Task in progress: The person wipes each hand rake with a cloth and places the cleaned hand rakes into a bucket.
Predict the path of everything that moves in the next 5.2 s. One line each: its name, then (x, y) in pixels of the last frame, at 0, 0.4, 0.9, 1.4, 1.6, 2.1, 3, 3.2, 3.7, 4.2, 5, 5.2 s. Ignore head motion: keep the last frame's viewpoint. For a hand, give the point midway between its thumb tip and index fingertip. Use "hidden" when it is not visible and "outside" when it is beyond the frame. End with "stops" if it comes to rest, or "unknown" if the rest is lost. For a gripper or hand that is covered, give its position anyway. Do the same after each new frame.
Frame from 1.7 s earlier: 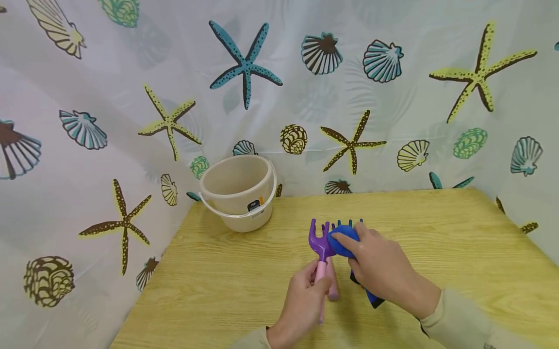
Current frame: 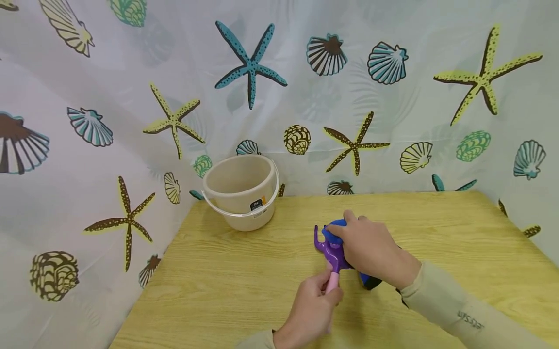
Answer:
purple hand rake with pink handle: (335, 273) (333, 273) (331, 276) (336, 274) (332, 277) (339, 276) (325, 268) (326, 267) (323, 265) (327, 267) (329, 271) (325, 279)
blue cloth with black edge: (337, 235) (335, 254) (337, 260) (334, 246) (336, 256) (335, 244) (343, 264) (346, 256) (341, 262) (346, 243) (338, 247) (329, 257)
left hand: (337, 270) (337, 269) (339, 273) (341, 276) (341, 275) (345, 278) (337, 266) (335, 264) (335, 263) (333, 264) (334, 268) (337, 272)
right hand: (333, 234) (335, 256) (338, 262) (334, 253) (338, 264) (333, 254) (341, 261) (341, 255) (337, 258) (342, 243) (333, 252) (327, 263)

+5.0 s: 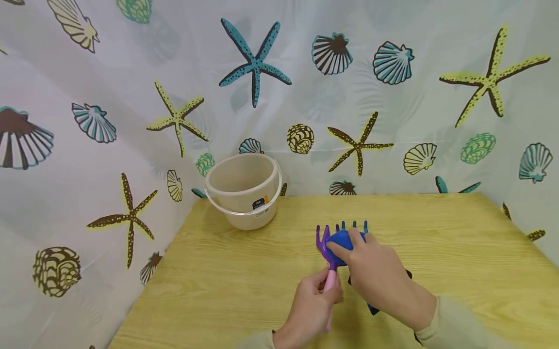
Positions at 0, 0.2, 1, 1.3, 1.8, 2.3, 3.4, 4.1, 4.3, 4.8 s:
purple hand rake with pink handle: (332, 271) (328, 279) (330, 274) (338, 274) (335, 272) (337, 275) (336, 274) (325, 264) (330, 267) (324, 263)
blue cloth with black edge: (341, 247) (332, 258) (333, 253) (340, 236) (346, 242) (351, 236) (360, 240) (350, 257) (357, 238) (345, 262)
left hand: (337, 269) (339, 272) (338, 267) (340, 270) (337, 268) (339, 270) (339, 270) (334, 263) (339, 266) (330, 258)
right hand: (336, 253) (330, 263) (333, 257) (336, 238) (342, 242) (348, 235) (356, 232) (343, 252) (350, 233) (338, 254)

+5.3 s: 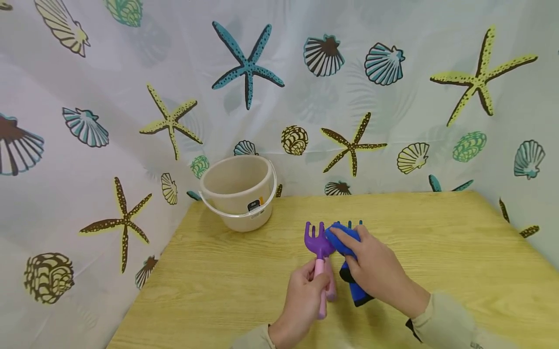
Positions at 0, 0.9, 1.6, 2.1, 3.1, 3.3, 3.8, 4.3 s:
purple hand rake with pink handle: (320, 263) (322, 275) (334, 276) (329, 271) (330, 271) (327, 273) (330, 270) (320, 264)
blue cloth with black edge: (344, 243) (331, 259) (367, 246) (358, 227) (334, 233) (328, 253) (328, 243) (346, 241)
left hand: (327, 259) (334, 269) (337, 275) (331, 266) (333, 267) (337, 271) (335, 270) (327, 261)
right hand: (336, 238) (329, 259) (351, 230) (349, 223) (328, 234) (327, 257) (325, 248) (339, 239)

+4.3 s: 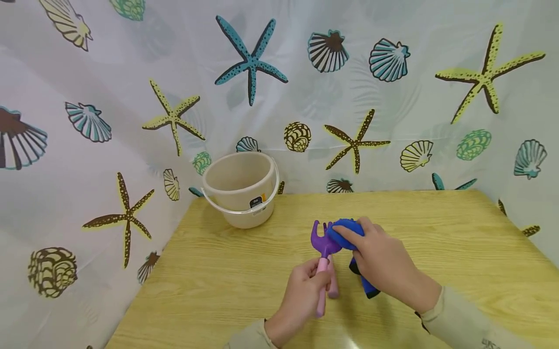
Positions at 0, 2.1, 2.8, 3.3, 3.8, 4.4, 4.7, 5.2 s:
purple hand rake with pink handle: (322, 262) hidden hidden (245, 182) stops
purple hand rake with pink handle: (331, 264) (331, 264) (331, 264) (331, 259) (328, 257) (319, 243) (318, 249) (319, 258)
blue cloth with black edge: (348, 238) (388, 260) (387, 259) (382, 262) (378, 268) (379, 259) (369, 249) (340, 248)
left hand: (330, 259) (251, 186) (274, 169) (324, 259) (328, 268) (321, 251) (321, 256) (327, 264)
right hand: (342, 236) (373, 253) (371, 252) (366, 254) (363, 260) (364, 251) (355, 243) (332, 247)

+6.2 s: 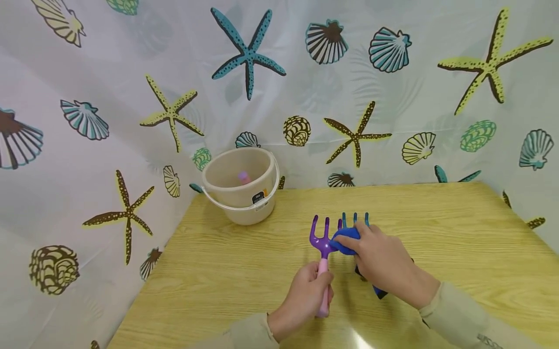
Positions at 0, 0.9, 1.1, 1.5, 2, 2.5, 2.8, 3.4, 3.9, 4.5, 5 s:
purple hand rake with pink handle: (323, 263) (325, 264) (326, 263) (320, 263) (329, 267) (327, 264) (331, 267) (331, 264) (339, 269) (334, 266) (325, 260)
blue cloth with black edge: (348, 242) (341, 251) (338, 247) (334, 252) (345, 238) (338, 245) (342, 232) (332, 246) (332, 232) (345, 244) (343, 243)
left hand: (333, 268) (334, 270) (335, 270) (331, 268) (337, 274) (336, 271) (339, 275) (340, 272) (345, 278) (342, 274) (335, 265)
right hand: (344, 242) (336, 251) (334, 249) (329, 254) (341, 240) (333, 246) (338, 237) (329, 235) (332, 230) (342, 245) (341, 245)

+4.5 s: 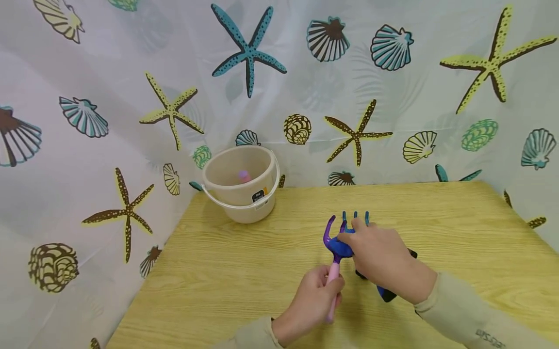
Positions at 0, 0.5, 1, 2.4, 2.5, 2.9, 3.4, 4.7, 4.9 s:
blue cloth with black edge: (345, 243) (343, 242) (338, 244) (342, 215) (337, 219) (331, 227) (336, 249) (344, 247) (344, 247)
left hand: (343, 273) (335, 264) (339, 267) (342, 274) (343, 274) (344, 277) (339, 272) stops
right hand: (343, 244) (341, 244) (338, 245) (338, 223) (336, 226) (328, 234) (337, 250) (344, 250) (344, 251)

